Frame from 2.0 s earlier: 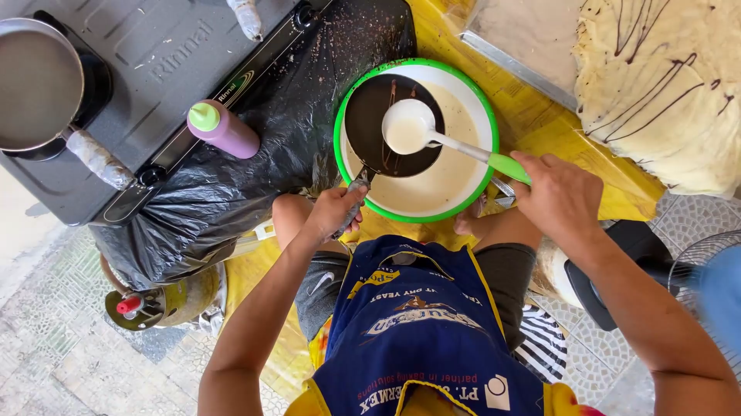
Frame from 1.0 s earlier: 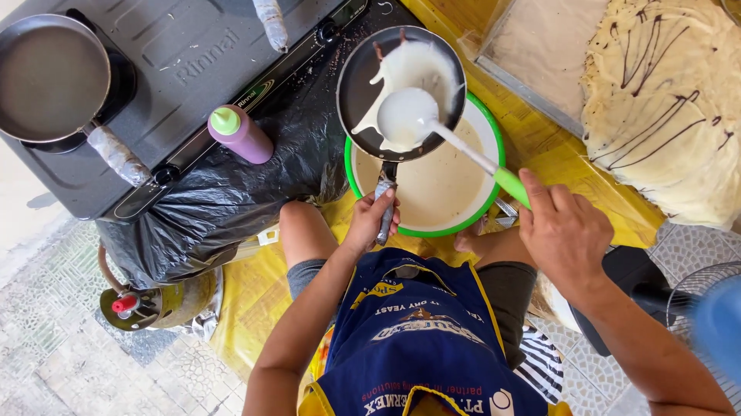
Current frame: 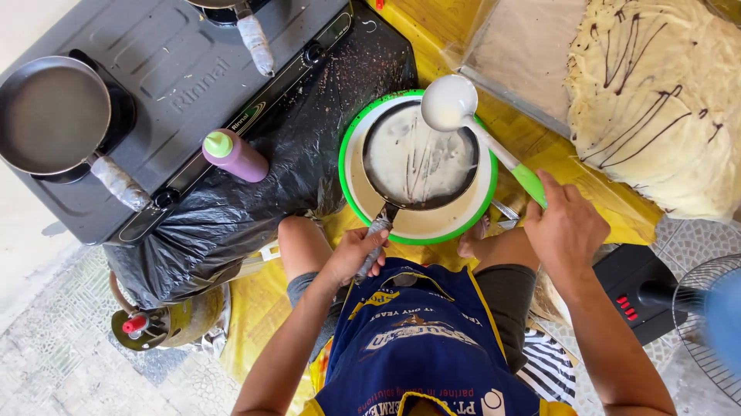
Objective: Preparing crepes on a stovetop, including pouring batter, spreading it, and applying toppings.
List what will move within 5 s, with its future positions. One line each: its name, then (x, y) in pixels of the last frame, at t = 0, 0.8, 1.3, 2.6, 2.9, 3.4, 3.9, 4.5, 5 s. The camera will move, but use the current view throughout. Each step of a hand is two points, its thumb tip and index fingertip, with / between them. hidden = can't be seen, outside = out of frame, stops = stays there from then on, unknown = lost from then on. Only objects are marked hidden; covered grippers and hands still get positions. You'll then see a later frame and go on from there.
small black frying pan with wrapped handle: (420, 155) (388, 153) (396, 137) (405, 171) (403, 169) (142, 86) (57, 119) stops
small black frying pan with wrapped handle: (52, 116) (52, 116) (52, 116) (52, 116) (55, 118) (44, 23) (306, 103) (146, 191) (117, 224)
ladle with green handle: (486, 139) (483, 156) (470, 218) (440, 245) stops
left hand: (387, 232)/(385, 245) (359, 236)/(349, 248) (352, 221)/(333, 223) (377, 225)/(363, 236) (352, 234)/(345, 246) (172, 176)/(186, 187) (69, 185)/(125, 185) (277, 276)/(270, 267) (220, 314)/(217, 321)
right hand: (541, 200)/(543, 171) (522, 210)/(532, 192) (498, 250)/(498, 233) (321, 228)/(317, 212) (110, 188)/(161, 182) (135, 138)/(113, 137) (396, 222)/(376, 217) (255, 253)/(236, 242) (223, 181)/(234, 134)

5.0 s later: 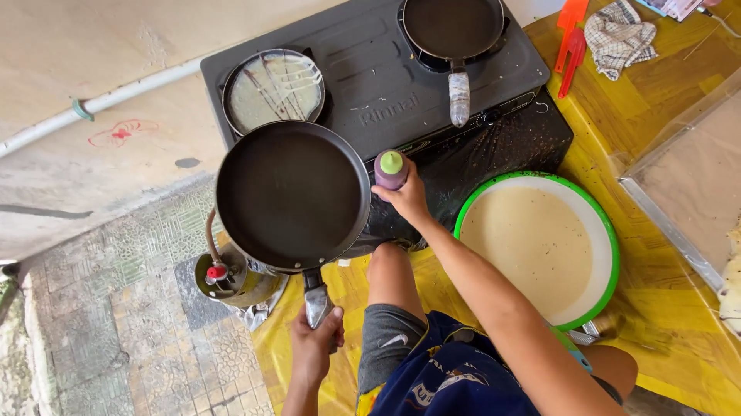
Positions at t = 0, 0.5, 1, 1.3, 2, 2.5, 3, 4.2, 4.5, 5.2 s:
small black frying pan with wrapped handle: (293, 195) (481, 240) (534, 262) (494, 220) (391, 182) (495, 244) (516, 235) (524, 226) (551, 200) (570, 268)
ladle with green handle: (567, 344) (567, 344) (567, 344) (567, 344) (550, 328) (542, 322) (620, 295) (621, 249) (612, 271) (595, 266)
purple squeeze bottle with green cap: (391, 171) (546, 279) (618, 329) (608, 262) (480, 204) (416, 175) stops
left hand: (342, 309)/(334, 313) (450, 320)/(439, 330) (491, 338)/(473, 341) (458, 312)/(451, 314) (393, 301)/(384, 314) (453, 320)/(435, 329) (460, 284)/(435, 279) (481, 295)/(479, 308) (507, 288)/(502, 296) (516, 300)/(494, 304)
right hand: (374, 190)/(399, 154) (527, 303)/(539, 263) (590, 340)/(612, 314) (581, 263)/(611, 238) (432, 191)/(431, 190) (545, 343)/(558, 343) (679, 343)/(681, 347) (679, 329)/(687, 304) (687, 362)/(691, 339) (627, 331)/(641, 312)

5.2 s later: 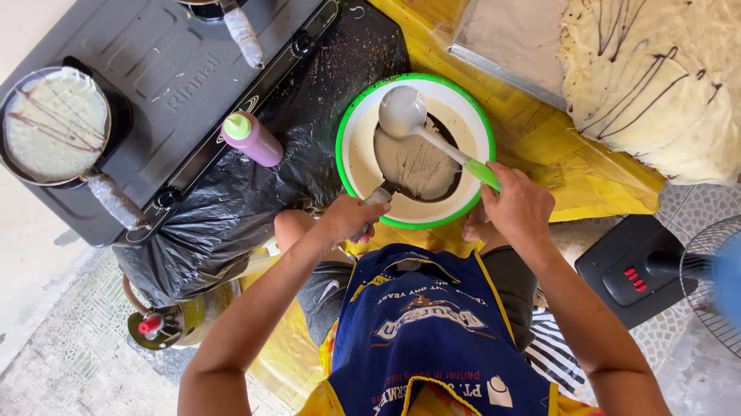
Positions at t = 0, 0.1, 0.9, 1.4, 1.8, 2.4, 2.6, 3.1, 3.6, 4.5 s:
small black frying pan with wrapped handle: (418, 157) (421, 151) (443, 144) (421, 136) (394, 124) (419, 130) (416, 131) (387, 151) (373, 142) (377, 142)
ladle with green handle: (442, 144) (453, 133) (476, 111) (474, 126) (486, 162) (464, 206) (461, 210) (472, 215) stops
left hand: (387, 209)/(375, 223) (386, 212)/(376, 225) (395, 222)/(393, 234) (385, 216)/(380, 227) (351, 211)/(326, 213) (352, 204)/(332, 197) (353, 202)/(335, 200) (378, 214)/(373, 231) (374, 212)/(365, 223) (370, 223)/(361, 236)
right hand: (484, 187)/(490, 165) (494, 180)/(500, 158) (523, 169)/(528, 145) (520, 182)/(530, 161) (516, 200)/(523, 182) (483, 218)/(486, 221) (470, 222)/(477, 222) (383, 115)/(382, 95) outside outside

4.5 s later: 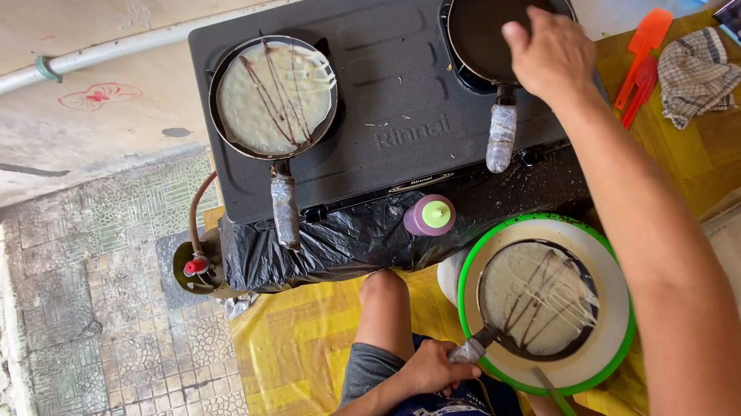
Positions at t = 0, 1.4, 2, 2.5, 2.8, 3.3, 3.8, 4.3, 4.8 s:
small black frying pan with wrapped handle: (538, 299) (531, 339) (567, 345) (588, 309) (588, 287) (623, 261) (603, 287) (527, 314) (570, 118)
small black frying pan with wrapped handle: (500, 31) (500, 31) (500, 31) (500, 31) (500, 31) (500, 31) (500, 31) (510, 32) (681, 29)
left hand: (480, 372)/(459, 372) (475, 408)/(458, 405) outside (500, 404)/(483, 403) (505, 373)/(491, 368) (546, 353)/(524, 360) (523, 380)/(503, 398) (474, 384)/(457, 396) (538, 215)/(527, 237)
right hand: (509, 22)/(533, 8) (533, 204)/(554, 171) outside (432, 390)/(429, 386) (429, 371)/(427, 367) (441, 378)/(444, 362) outside/(484, 412) (523, 140)/(515, 145) (732, 178)/(677, 159)

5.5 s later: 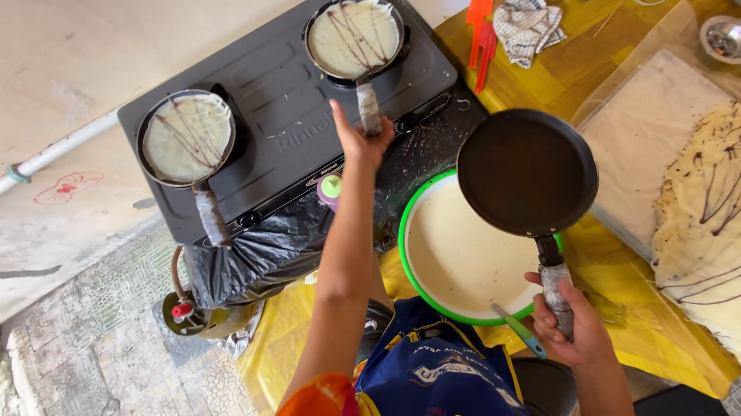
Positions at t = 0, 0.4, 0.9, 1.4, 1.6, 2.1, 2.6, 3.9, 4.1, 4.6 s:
small black frying pan with wrapped handle: (354, 37) (344, 62) stops
small black frying pan with wrapped handle: (527, 172) (315, 180) (210, 216) (413, 229) (474, 254) (483, 251) (286, 178) (452, 212) (457, 212) (474, 226)
ladle with green handle: (516, 328) (516, 328) (516, 328) (516, 328) (516, 328) (516, 328) (516, 328) (543, 276) (563, 282) (526, 267)
purple squeeze bottle with green cap: (330, 191) (332, 191) (334, 192) (470, 282) (524, 258) (561, 331) (396, 197) (338, 181) stops
left hand: (332, 103)/(372, 113) (404, 299)/(394, 283) (285, 320)/(278, 312) (389, 315)/(386, 323) (430, 330)/(427, 332) (439, 330)/(428, 334) (314, 309)/(314, 303) (407, 285)/(391, 285) (402, 274)/(381, 277) (426, 273)/(412, 284)
right hand: (562, 283)/(526, 277) (407, 267)/(372, 305) (314, 218)/(346, 168) (445, 305)/(460, 260) (504, 284)/(532, 248) (531, 343)/(554, 312) (378, 217)/(403, 181) (580, 307)/(583, 303) (627, 333)/(615, 306) (579, 323)/(585, 295)

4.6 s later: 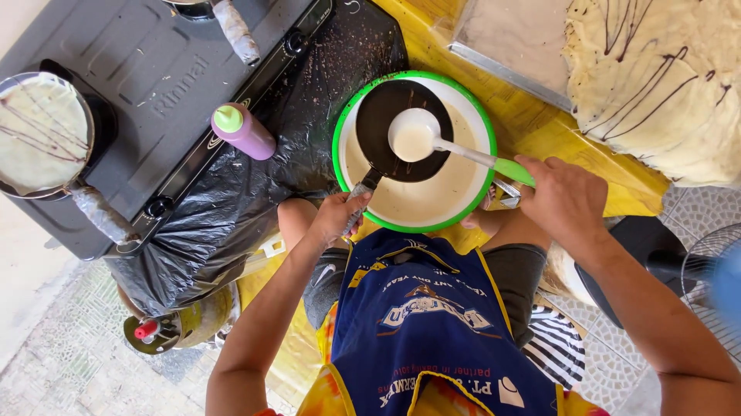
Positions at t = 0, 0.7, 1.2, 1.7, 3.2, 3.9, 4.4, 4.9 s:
small black frying pan with wrapped handle: (37, 135) (37, 135) (37, 135) (37, 135) (37, 135) (37, 135) (37, 127) outside
small black frying pan with wrapped handle: (403, 131) (378, 113) (428, 118) (431, 136) (423, 135) (401, 134) (415, 138) (45, 130)
ladle with green handle: (461, 150) (447, 101) (451, 127) (472, 117) (465, 200) (448, 219) (449, 225) hidden
left hand: (370, 194)/(361, 210) (369, 211)/(378, 220) (390, 179)/(394, 200) (391, 204)/(382, 216) (349, 214)/(331, 210) (358, 217)/(344, 217) (328, 218)/(333, 220) (130, 195)/(149, 202)
right hand: (522, 186)/(521, 157) (526, 145)/(513, 116) (521, 180)/(514, 149) (514, 172)/(517, 144) (489, 219)/(489, 209) (460, 228)/(469, 222) (108, 210)/(143, 203) (12, 116)/(33, 148)

